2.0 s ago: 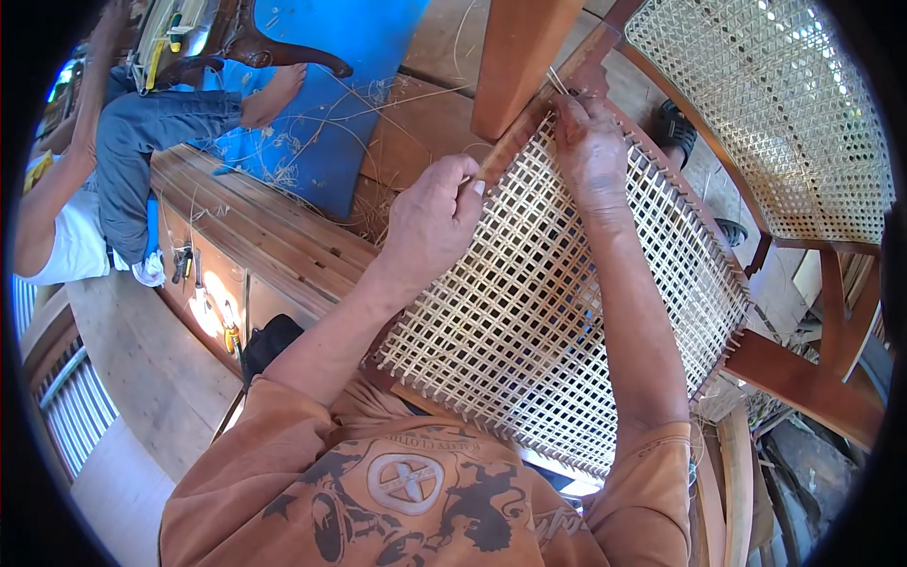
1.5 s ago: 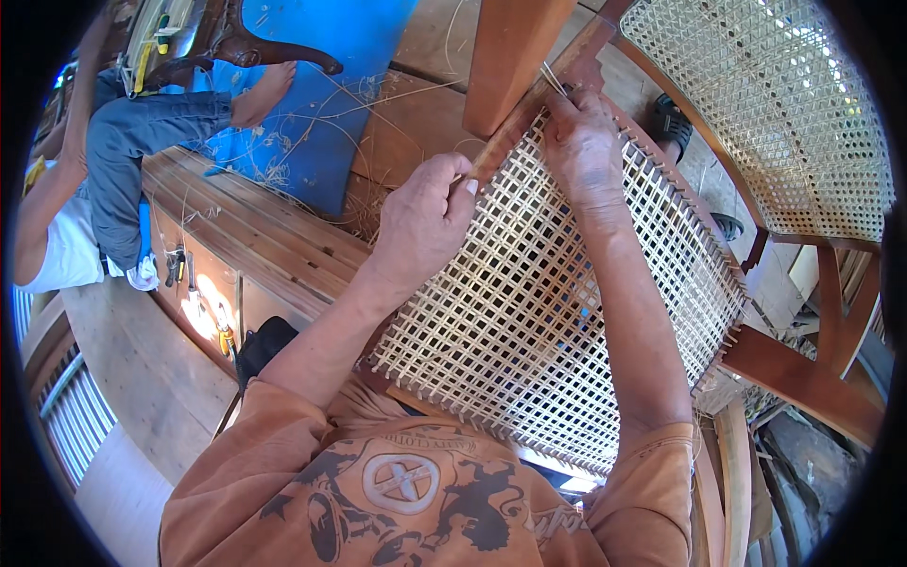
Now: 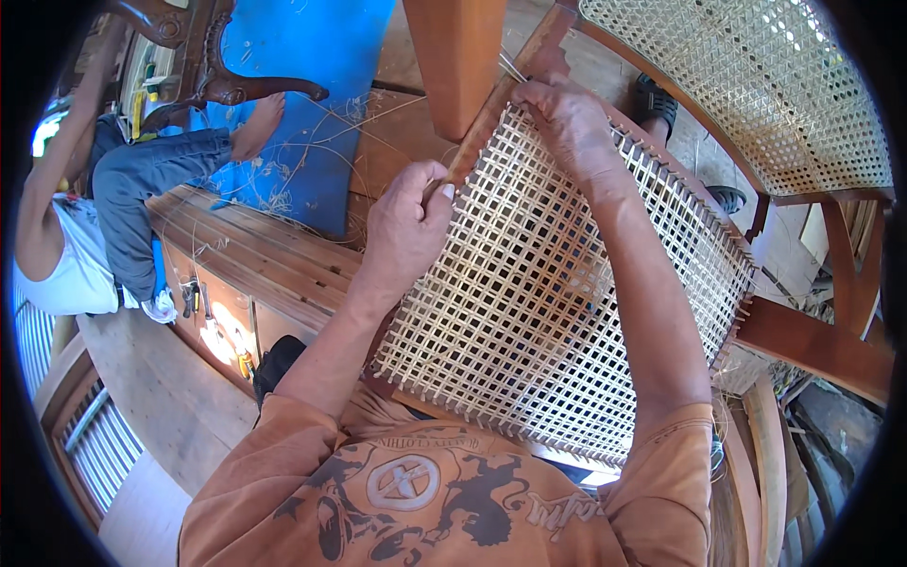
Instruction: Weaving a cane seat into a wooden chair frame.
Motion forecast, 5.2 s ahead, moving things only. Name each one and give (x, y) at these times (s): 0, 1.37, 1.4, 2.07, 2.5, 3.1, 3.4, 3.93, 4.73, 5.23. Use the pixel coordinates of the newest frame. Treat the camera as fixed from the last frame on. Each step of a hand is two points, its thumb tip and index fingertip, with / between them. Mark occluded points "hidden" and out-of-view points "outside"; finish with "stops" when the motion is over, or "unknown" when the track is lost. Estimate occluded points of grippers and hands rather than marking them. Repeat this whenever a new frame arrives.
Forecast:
wooden chair with woven cane seat: (550, 283) (549, 286) (545, 282) (600, 261) stops
long cane strand: hidden hidden hidden (570, 418) (603, 410) (540, 399) (593, 363) (612, 502) (694, 506) (630, 433)
left hand: (440, 188)/(438, 173) (433, 186)/(433, 172) (434, 184)/(434, 170) (558, 443)/(588, 414) (471, 349)/(464, 323) (319, 316)/(315, 306) (549, 358)/(545, 331) (609, 501)/(598, 493) (669, 460)/(670, 447) (681, 409)/(678, 398)
right hand: (534, 110)/(515, 96) (519, 85)/(533, 81) (523, 84)/(535, 80) (528, 412)/(523, 404) (694, 450)/(686, 449) (677, 529)/(678, 527) (679, 531)/(689, 528) (633, 505)/(606, 498) unknown

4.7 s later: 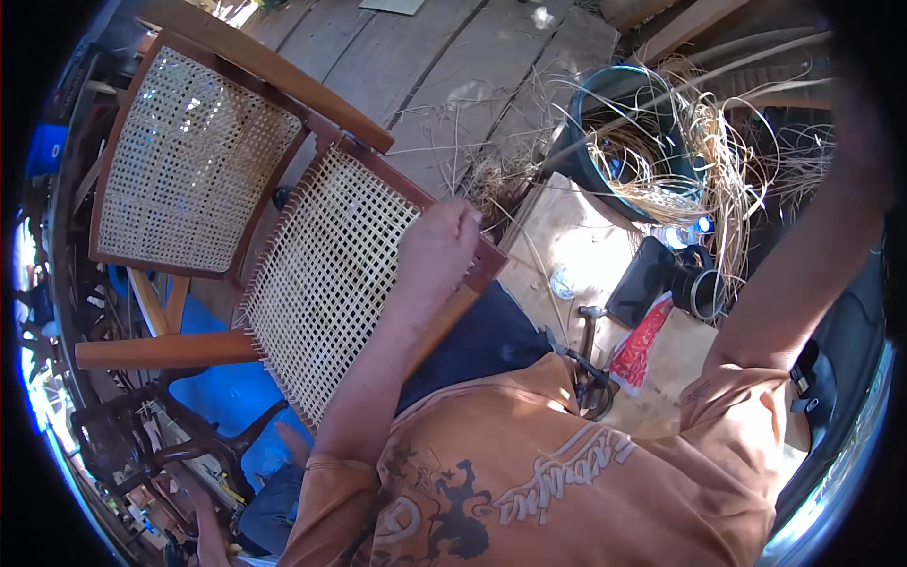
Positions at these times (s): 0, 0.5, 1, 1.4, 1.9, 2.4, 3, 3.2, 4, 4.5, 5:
long cane strand: (624, 118) (528, 236) (557, 187) (529, 79) (528, 104) (454, 158) (476, 180) (458, 239) (457, 266) (450, 255) (443, 283)
left hand: (477, 213)/(469, 212) (488, 175)/(485, 177) (504, 176)/(502, 171) (493, 109)/(495, 111) (504, 155)/(501, 162) (380, 232)/(380, 228) (416, 292)/(419, 292) (405, 343)/(413, 333) (409, 345)/(420, 337) (404, 347)/(413, 341) (361, 391)/(363, 389)

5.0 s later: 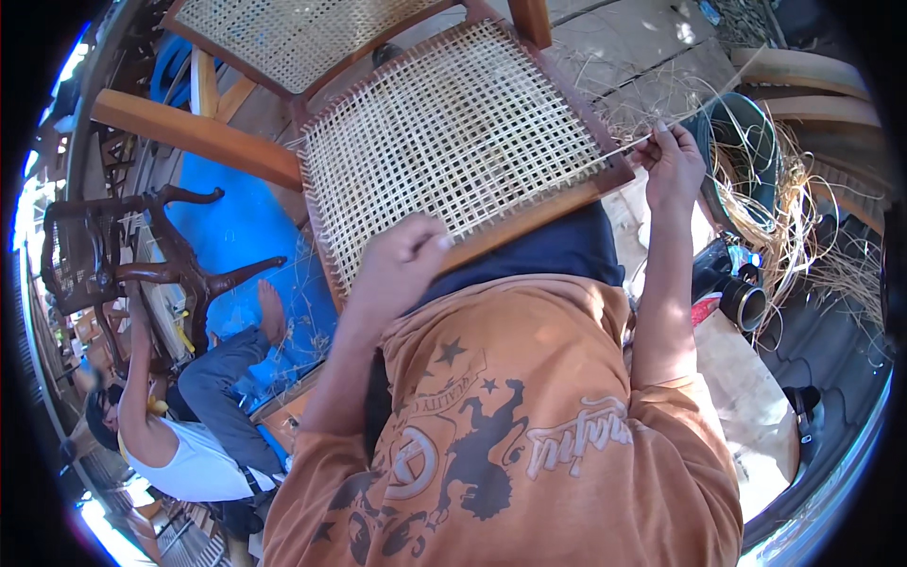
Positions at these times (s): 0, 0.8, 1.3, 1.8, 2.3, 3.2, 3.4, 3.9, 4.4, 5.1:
long cane strand: (588, 166) (565, 176) (560, 181) (522, 209) (521, 212) (594, 171) (634, 188) (648, 187) (679, 175) (616, 125)
black-handled scissors: (632, 338) (632, 338) (632, 338) (632, 338) (632, 338) (632, 338) (630, 348) (637, 317) (625, 284) (616, 348)
left hand: (444, 239)/(444, 239) (384, 268)/(385, 275) (360, 281)/(367, 282) (344, 291)/(347, 295) (346, 291)/(351, 295) (514, 233)/(527, 220) (574, 233)/(580, 233) (617, 227)/(614, 228) (649, 221)/(645, 218) (530, 208)/(548, 194)
right hand: (658, 120)/(655, 120) (669, 124)/(664, 118) (669, 124)/(665, 122) (690, 133)/(690, 132) (695, 134)/(694, 132) (688, 246)/(683, 249) (633, 309)/(635, 299) (634, 315)/(637, 286) (608, 284)/(619, 279) (622, 337)/(633, 335)

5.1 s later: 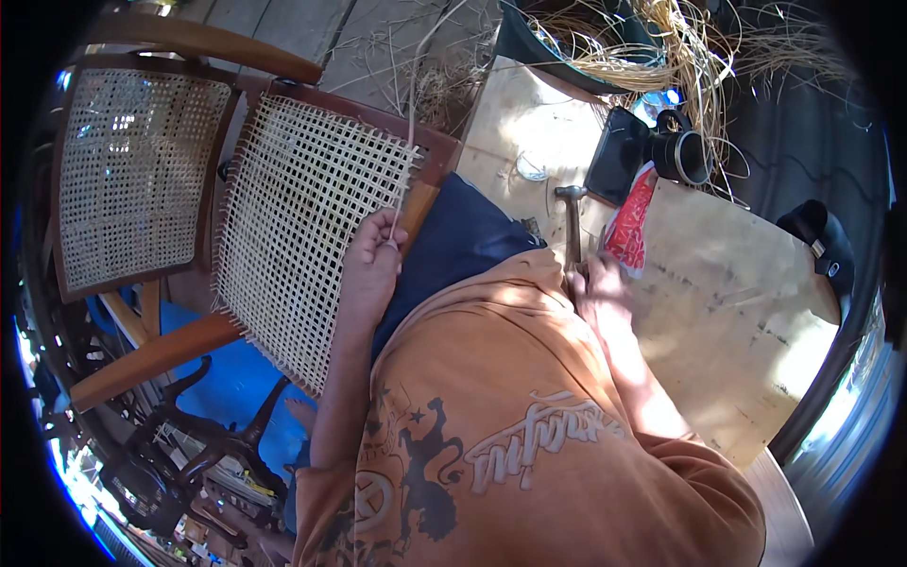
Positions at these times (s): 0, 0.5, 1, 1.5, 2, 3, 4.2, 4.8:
long cane strand: (412, 99) (422, 112) (415, 167) (409, 232) (357, 154) (349, 162) (357, 155) (357, 153)
small metal hand tool: hidden (593, 238) (518, 232) (348, 232) (263, 168) (265, 102) stops
left hand: (392, 240)/(398, 214) (402, 246)/(408, 229) (452, 232)/(479, 193) (367, 248)/(372, 243) (273, 170)/(272, 180) (262, 119)/(266, 116) (273, 117)/(274, 104) (276, 118)/(275, 103)
right hand: (575, 271)/(588, 259) (594, 237)/(600, 238) (564, 191)/(551, 183) (375, 254)/(363, 236) (357, 156)/(358, 154) (351, 163)/(355, 160) (356, 155)/(363, 155) (356, 153)/(363, 154)

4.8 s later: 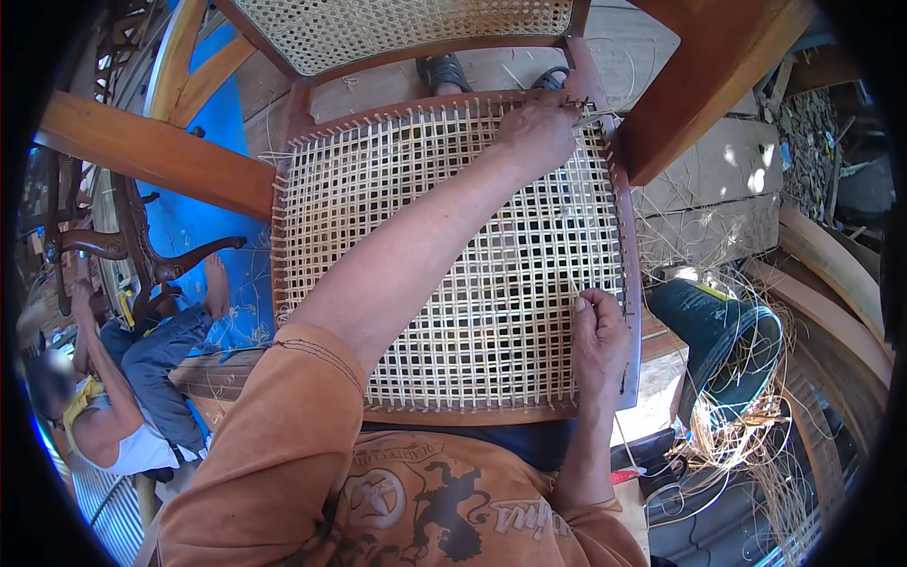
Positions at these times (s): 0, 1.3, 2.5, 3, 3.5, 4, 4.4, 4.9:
long cane strand: (580, 295) (582, 298) (586, 301) (585, 296) (592, 287) (596, 281) (594, 281) (590, 276)
small metal hand tool: (578, 112) (572, 111) (578, 115) (577, 112) (402, 187) (418, 179) (416, 174) (414, 169)
left hand: (561, 131)/(572, 115) (562, 138)/(572, 123) (568, 130)/(573, 118) (563, 126)/(569, 117) (424, 187)/(426, 194) (431, 173)/(435, 191) stops
right hand: (582, 300)/(580, 299) (586, 307)/(583, 307) (587, 311)/(585, 308) (586, 306)/(584, 303) (592, 299)/(589, 298) (596, 287)/(591, 288) (593, 285)/(590, 286) (592, 280)/(587, 282)

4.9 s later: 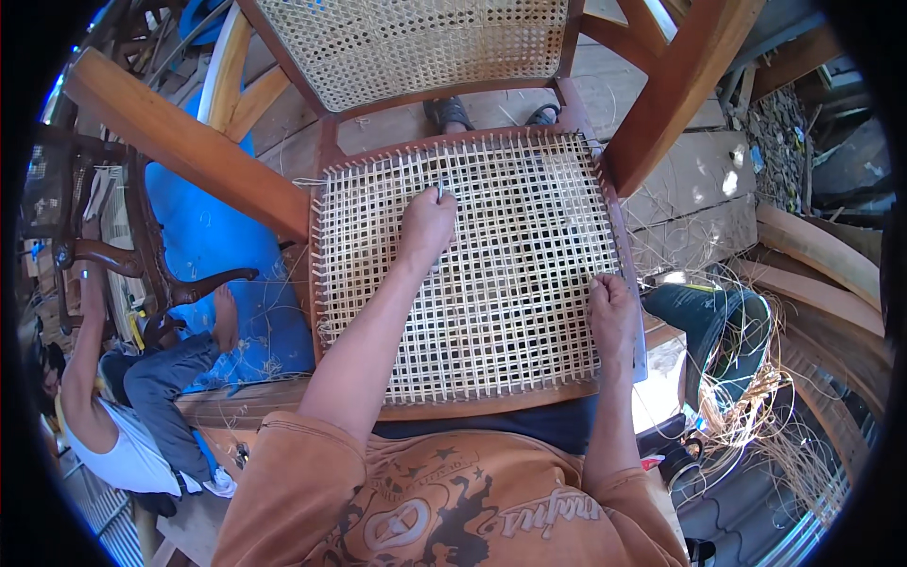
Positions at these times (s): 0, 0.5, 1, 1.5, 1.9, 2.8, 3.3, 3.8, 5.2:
wooden chair with woven cane seat: (468, 266) (468, 266) (468, 266) (468, 266) (468, 266) (468, 266) (471, 265) (472, 304) (476, 278)
long cane strand: (592, 278) (589, 274) (391, 298) (394, 297) (491, 300) (534, 317) (651, 295) (672, 326) (666, 335)
small metal hand tool: (438, 196) (460, 185) (487, 189) (489, 188) (420, 213) (340, 295) (312, 327) (318, 377) (279, 197)
left hand: (450, 193)/(451, 211) (463, 196)/(457, 195) (473, 207)/(470, 197) (474, 205)/(470, 197) (438, 208)/(443, 213) outside (314, 326)/(330, 331) (320, 370)/(336, 390) (293, 202)/(294, 203)
right hand: (594, 281)/(590, 284) (585, 274)/(580, 274) (394, 308)/(399, 300) (398, 305)/(399, 298) (495, 310)/(497, 302) (530, 327)/(536, 321) (653, 297)/(650, 300) (672, 334)/(664, 330) (666, 336)/(660, 344)

